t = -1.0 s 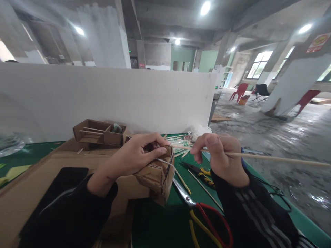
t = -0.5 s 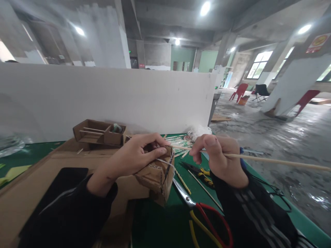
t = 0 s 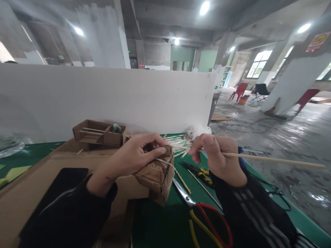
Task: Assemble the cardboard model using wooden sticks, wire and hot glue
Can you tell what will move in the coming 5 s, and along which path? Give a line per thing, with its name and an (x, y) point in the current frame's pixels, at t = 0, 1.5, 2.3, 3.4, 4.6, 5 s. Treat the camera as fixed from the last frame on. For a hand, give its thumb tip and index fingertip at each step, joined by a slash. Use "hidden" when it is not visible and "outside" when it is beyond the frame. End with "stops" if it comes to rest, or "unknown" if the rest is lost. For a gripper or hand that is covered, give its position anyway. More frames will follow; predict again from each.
long wooden stick: (247, 156) (248, 156) (253, 157) (260, 159) (258, 158) (257, 158)
right hand: (200, 134)/(190, 158) (200, 135)/(191, 158) (205, 134)/(193, 156) (210, 134)/(196, 158) (207, 135)/(195, 160) (204, 137)/(194, 161)

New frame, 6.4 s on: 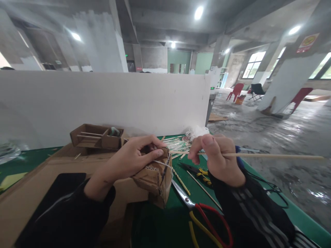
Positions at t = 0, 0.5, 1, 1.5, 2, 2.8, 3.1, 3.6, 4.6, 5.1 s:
long wooden stick: (247, 156) (245, 156) (245, 155) (243, 155) (244, 153) (242, 154) (242, 154) (241, 154) (244, 154) (246, 155)
right hand: (200, 137)/(191, 163) (197, 136)/(190, 163) (196, 136)/(190, 162) (195, 137)/(190, 163) (195, 135)/(189, 162) (193, 138)/(190, 165) (191, 137)/(190, 164) (192, 138)/(190, 166) (195, 137)/(190, 163) (198, 138)/(191, 163)

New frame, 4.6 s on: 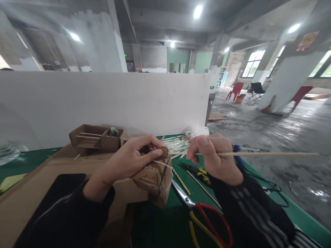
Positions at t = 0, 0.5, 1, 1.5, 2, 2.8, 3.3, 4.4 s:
long wooden stick: (243, 154) (245, 155) (248, 155) (244, 154) (245, 153) (246, 154) (249, 156) (250, 154)
right hand: (193, 137)/(189, 162) (196, 137)/(190, 163) (199, 136)/(191, 161) (195, 137)/(190, 163) (194, 137)/(189, 160) (195, 137)/(190, 161) (198, 136)/(190, 162) (199, 134)/(192, 160)

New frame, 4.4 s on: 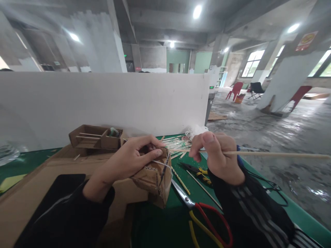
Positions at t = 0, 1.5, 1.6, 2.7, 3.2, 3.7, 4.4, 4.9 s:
long wooden stick: (250, 154) (232, 152) (232, 152) (228, 152) (226, 155) (217, 145) stops
left hand: (163, 151)/(163, 150) (163, 159)/(167, 157) (164, 159)/(167, 158) (161, 155)/(159, 158) (159, 153)/(155, 159) (154, 156)/(152, 163) (159, 157)/(155, 159) (158, 155)/(156, 159)
right hand: (199, 134)/(192, 160) (201, 132)/(192, 160) (200, 134)/(191, 161) (201, 136)/(187, 167) (192, 140)/(185, 166) (201, 129)/(193, 158) (197, 129)/(191, 158) (190, 133)/(183, 149)

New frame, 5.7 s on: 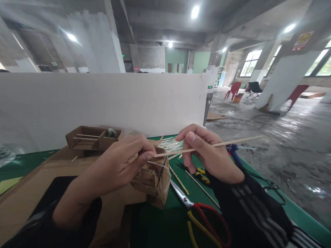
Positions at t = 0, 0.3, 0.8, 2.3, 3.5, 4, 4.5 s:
long wooden stick: (210, 146) (206, 140) (197, 143) (192, 145) (197, 144) stops
left hand: (153, 153)/(152, 159) (153, 157)/(153, 159) (154, 158)/(157, 160) (153, 160)/(154, 166) (150, 160)/(156, 158) (149, 159)/(160, 154) (145, 158)/(152, 155)
right hand: (186, 131)/(179, 143) (193, 120)/(190, 145) (185, 125)/(186, 146) (184, 125)/(184, 147) (186, 124)/(184, 150) (185, 125)/(183, 150) (186, 123)/(185, 147)

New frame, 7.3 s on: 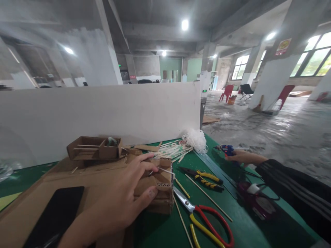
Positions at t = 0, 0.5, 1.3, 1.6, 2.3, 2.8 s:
blue hot glue gun: hidden hidden (224, 186) (209, 180) (199, 178) (198, 178)
left hand: (152, 185)/(155, 172) (155, 215)/(157, 172) (160, 206)/(162, 187) (163, 202)/(161, 186) (164, 203)/(164, 189) (150, 171)/(155, 170)

